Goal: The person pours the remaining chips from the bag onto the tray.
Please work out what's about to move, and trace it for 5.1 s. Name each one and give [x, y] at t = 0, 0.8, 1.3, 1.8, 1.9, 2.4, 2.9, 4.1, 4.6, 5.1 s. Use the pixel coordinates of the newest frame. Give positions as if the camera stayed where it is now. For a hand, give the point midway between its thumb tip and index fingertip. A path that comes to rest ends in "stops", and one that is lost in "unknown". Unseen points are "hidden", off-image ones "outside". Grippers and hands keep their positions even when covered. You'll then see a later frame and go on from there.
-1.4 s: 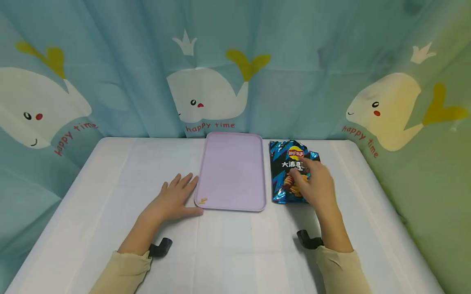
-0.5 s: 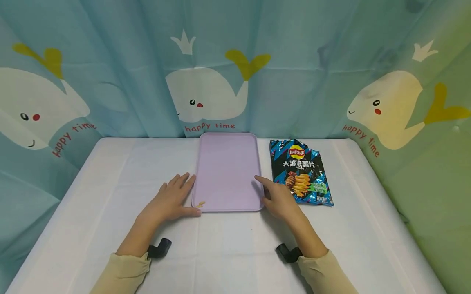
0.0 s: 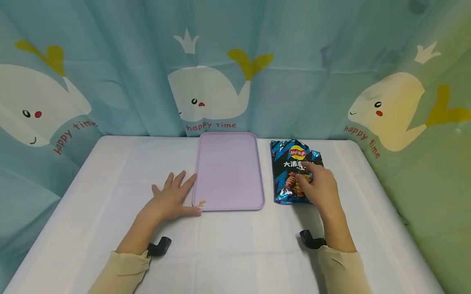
blue and black chip bag: [299, 172] [297, 171] [289, 161] [278, 163] [276, 164] [271, 165] [266, 168] [268, 167] [271, 163] [274, 159]
right hand: [299, 169] [325, 169] [321, 156] [313, 158] [311, 158] [304, 158] [296, 159] [271, 146] [267, 140] [263, 135]

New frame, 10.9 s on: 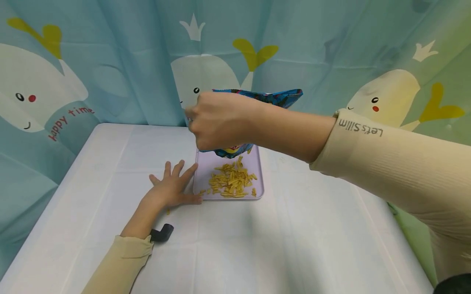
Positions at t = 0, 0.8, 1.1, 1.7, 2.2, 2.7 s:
blue and black chip bag: [243, 119] [240, 119] [239, 125] [280, 153] [294, 162] [301, 160]
right hand: [212, 136] [204, 150] [214, 134] [301, 126] [328, 156] [325, 167]

